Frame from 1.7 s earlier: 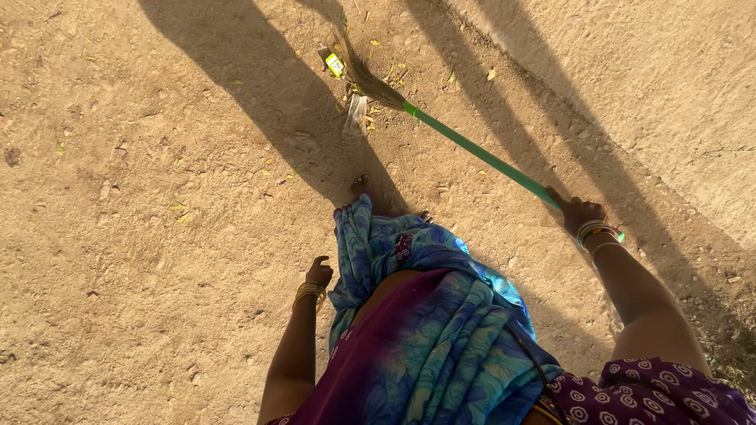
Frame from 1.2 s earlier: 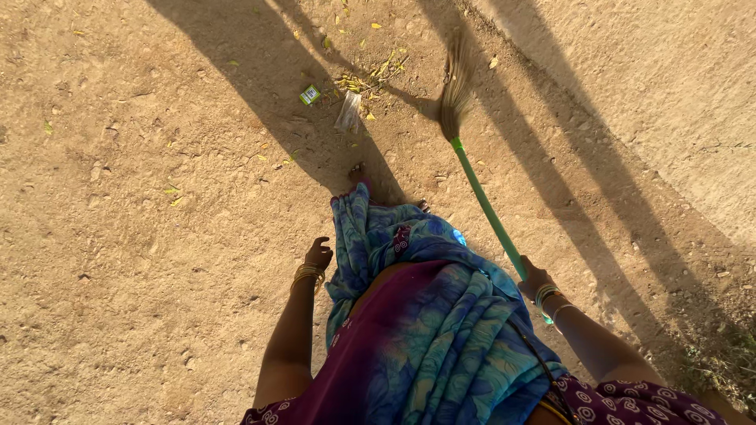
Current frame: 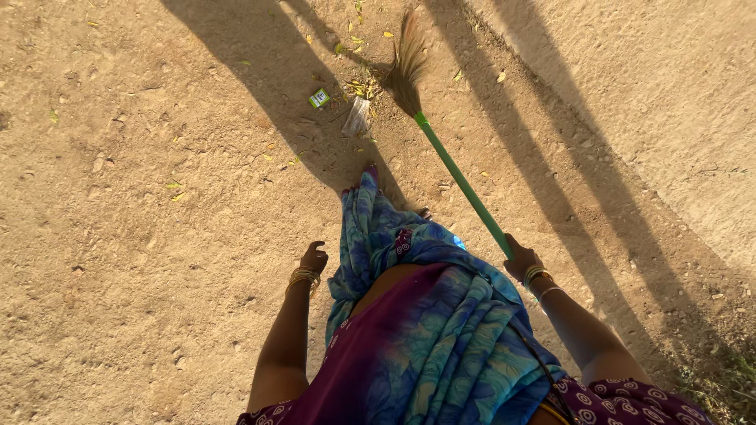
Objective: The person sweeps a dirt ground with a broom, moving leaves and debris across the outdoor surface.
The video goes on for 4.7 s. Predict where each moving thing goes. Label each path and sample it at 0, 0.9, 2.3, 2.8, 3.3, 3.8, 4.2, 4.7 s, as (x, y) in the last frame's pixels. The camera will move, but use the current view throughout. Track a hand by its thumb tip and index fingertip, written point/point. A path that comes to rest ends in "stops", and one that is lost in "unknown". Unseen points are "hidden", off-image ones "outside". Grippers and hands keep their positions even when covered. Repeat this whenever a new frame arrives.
grass broom with green handle: (446, 159) (431, 86) (393, 157) (579, 158) (484, 131) (492, 75) (401, 89) outside
small green and white box: (319, 98) (319, 98) hidden (421, 58) (444, 20) outside outside (204, 70)
pile of dry yellow leaves: (366, 85) (350, 64) (362, 78) stops
left hand: (328, 250)/(326, 235) (319, 215)/(313, 200) (334, 229)/(331, 215) (355, 226)/(353, 209) (361, 190)/(361, 176) (368, 151)/(367, 136) (356, 122)/(354, 110) (381, 98)/(379, 85)
right hand: (505, 260)/(504, 231) (548, 163)/(533, 135) (477, 250)/(478, 230) (523, 263)/(534, 256) (492, 233)/(507, 205) (512, 205)/(522, 176) (518, 205)/(498, 175) (499, 87)/(512, 60)

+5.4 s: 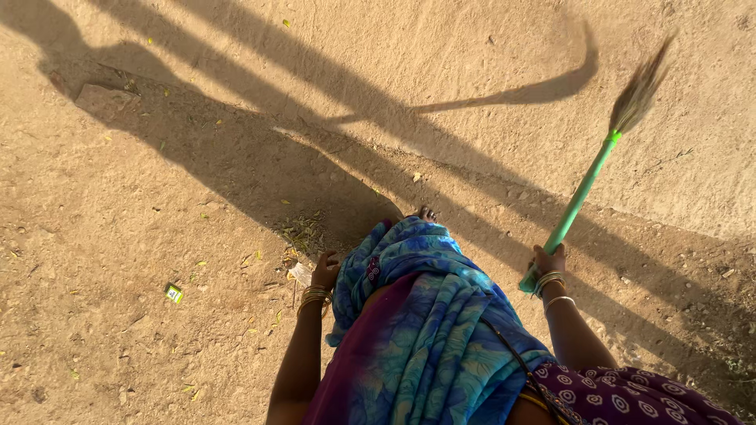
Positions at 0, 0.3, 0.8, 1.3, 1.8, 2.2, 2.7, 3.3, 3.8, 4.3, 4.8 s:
grass broom with green handle: (597, 165) (503, 143) (322, 78) outside (199, 59) outside outside outside outside outside outside
left hand: (342, 261)/(337, 244) (340, 274)/(332, 260) (355, 262)/(339, 248) (309, 221)/(300, 209) (273, 196)/(265, 183) (253, 203)/(245, 195) (242, 186)/(236, 181) (196, 90)/(192, 91) (142, 12)/(134, 13) outside outside
right hand: (534, 243)/(552, 238) (469, 213)/(479, 207) (405, 181)/(408, 156) (405, 108)/(416, 97) (316, 127)/(312, 103) (305, 59)/(310, 52) (265, 49)/(264, 25) outside outside outside outside

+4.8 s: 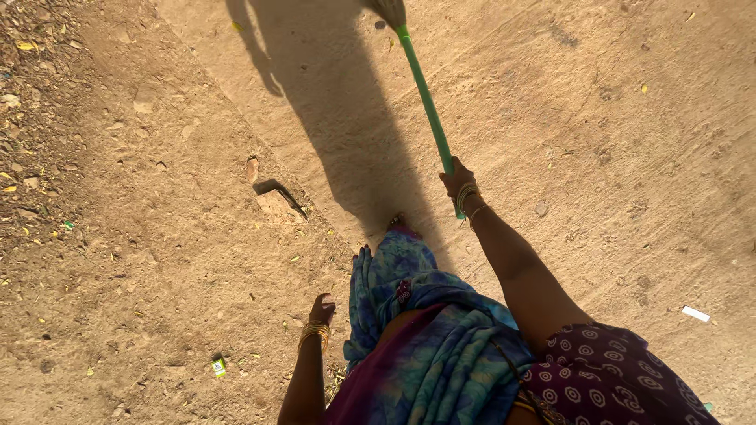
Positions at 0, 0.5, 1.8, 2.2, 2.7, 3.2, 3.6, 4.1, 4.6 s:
grass broom with green handle: (417, 73) (485, 25) outside outside outside outside outside outside outside
left hand: (342, 294)/(335, 276) (334, 268)/(326, 254) (310, 80)/(304, 67) (293, 79)/(289, 72) outside outside outside outside outside
right hand: (440, 174)/(449, 161) (455, 141)/(467, 131) outside outside outside outside outside outside outside

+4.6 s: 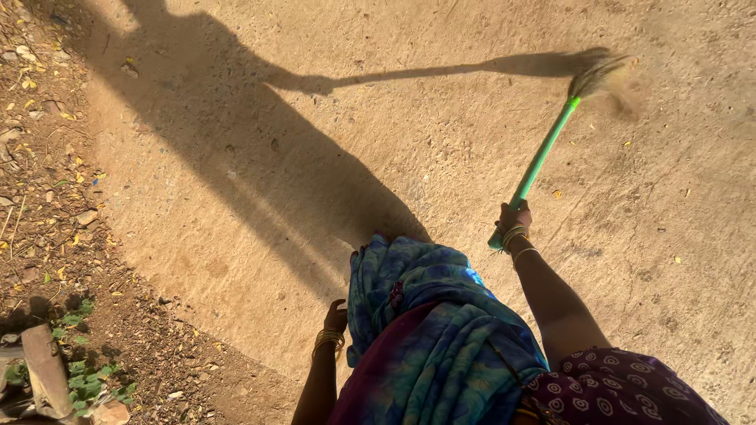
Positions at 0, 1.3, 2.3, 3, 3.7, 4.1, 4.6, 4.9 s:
grass broom with green handle: (554, 132) (526, 16) (673, 80) (534, 145) (621, 158) (596, 246) (680, 299) (642, 228)
left hand: (358, 303)/(349, 288) (312, 146)/(310, 139) (405, 127)/(399, 116) (470, 105)/(475, 96) (468, 116)/(465, 105) (496, 104)/(502, 94) (500, 98)/(501, 88) (528, 72)/(527, 64)
right hand: (502, 200)/(510, 201) (465, 104)/(479, 104) (600, 99)/(600, 106) (532, 236)/(539, 232) (562, 259)/(580, 257) (551, 321)/(565, 321) (578, 300)/(576, 311) (597, 211)/(593, 218)

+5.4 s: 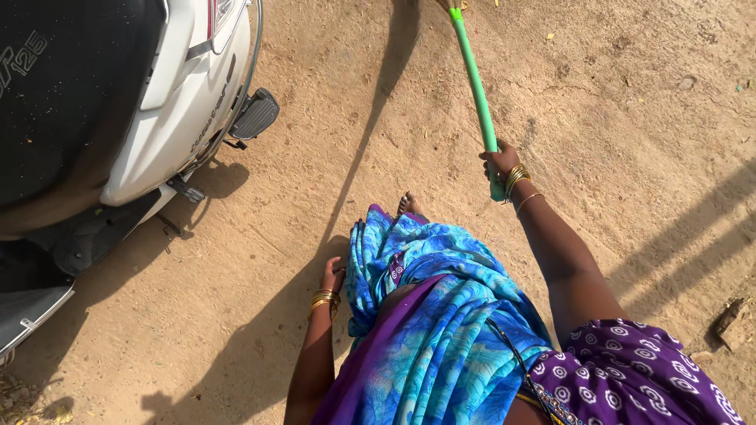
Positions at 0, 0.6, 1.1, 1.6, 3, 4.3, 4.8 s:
grass broom with green handle: (469, 57) (570, 156) (493, 8) (739, 98) (745, 39) outside outside
left hand: (356, 253)/(346, 236) (353, 246)/(348, 233) (409, 197)/(394, 183) (435, 165)/(422, 151) (446, 54)/(441, 44) outside outside
right hand: (478, 154)/(486, 140) (525, 170)/(528, 174) (503, 109)/(509, 94) (659, 126)/(664, 133) (685, 50)/(682, 61) outside outside

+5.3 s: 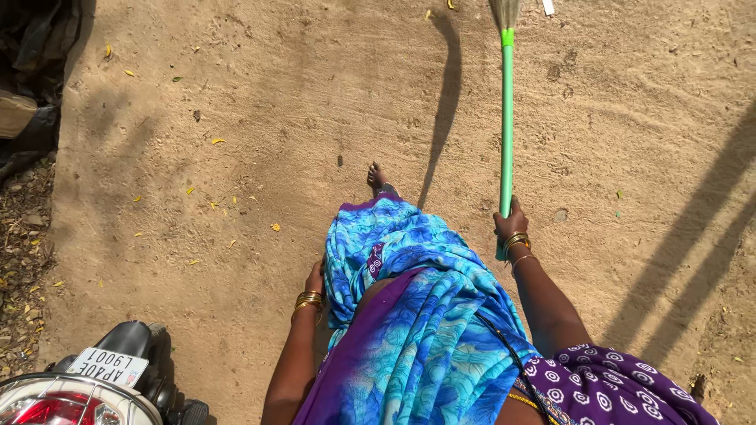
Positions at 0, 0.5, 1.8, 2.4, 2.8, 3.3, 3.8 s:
grass broom with green handle: (508, 83) (488, 67) (271, 18) (346, 170) (232, 112) (281, 199) (160, 151)
white paper strip: (548, 6) outside hidden hidden hidden hidden (97, 80)
left hand: (323, 247)/(331, 250) (305, 223)/(302, 213) (374, 196)/(357, 196) (402, 206)/(391, 211) (400, 220)/(389, 224) (365, 236)/(354, 240) (373, 256)/(366, 261)
right hand: (492, 210)/(511, 191) (475, 153)/(488, 144) (380, 50)/(372, 32) (402, 73)/(385, 77) (344, 65)/(324, 53) (336, 101)/(318, 102) (266, 106)/(250, 95)

